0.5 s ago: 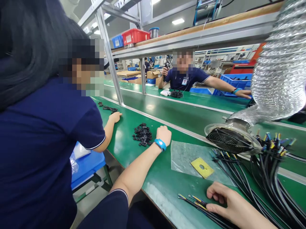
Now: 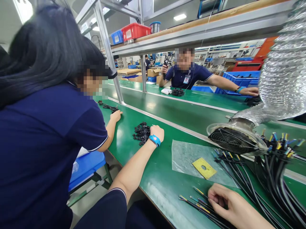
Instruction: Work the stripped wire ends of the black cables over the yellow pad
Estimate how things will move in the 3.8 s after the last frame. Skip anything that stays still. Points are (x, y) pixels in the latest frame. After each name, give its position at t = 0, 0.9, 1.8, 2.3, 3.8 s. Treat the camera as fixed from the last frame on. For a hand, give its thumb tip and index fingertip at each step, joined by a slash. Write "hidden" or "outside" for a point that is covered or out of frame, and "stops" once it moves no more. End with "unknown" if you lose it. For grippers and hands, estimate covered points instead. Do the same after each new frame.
black cable with stripped wire ends: (210, 200) (228, 178) (227, 181) (224, 175) (222, 183)
left hand: (160, 132)/(159, 133) (156, 130)/(156, 131) (156, 129)/(157, 131) (157, 130)/(157, 133) (195, 144)/(194, 143)
right hand: (209, 199)/(213, 205) (223, 173)/(215, 169) (222, 176)/(216, 175) (226, 176)/(220, 176) (219, 178)/(213, 177)

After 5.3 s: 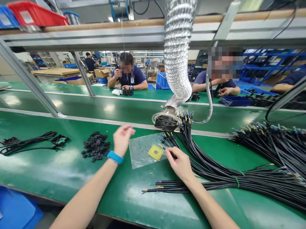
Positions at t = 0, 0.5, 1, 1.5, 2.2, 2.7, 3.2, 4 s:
black cable with stripped wire ends: (171, 153) (168, 155) (168, 155) (167, 155) (165, 158) (166, 157) (169, 155) (182, 143)
small black plastic clip: (131, 129) (156, 147) (155, 148) (161, 152) (160, 157) (161, 155) (162, 152) (177, 136)
left hand: (130, 129)/(130, 126) (155, 149)/(158, 143) (154, 150)/(159, 147) (159, 150)/(161, 149) (159, 155)/(163, 144) (158, 154)/(162, 142) (160, 153)/(161, 142) (148, 141)/(150, 133)
right hand: (168, 150)/(165, 152) (165, 152)/(163, 156) (165, 152)/(163, 153) (165, 152)/(163, 153) (162, 154)/(161, 162) (163, 155)/(162, 161) (164, 153)/(161, 156) (178, 144)/(175, 140)

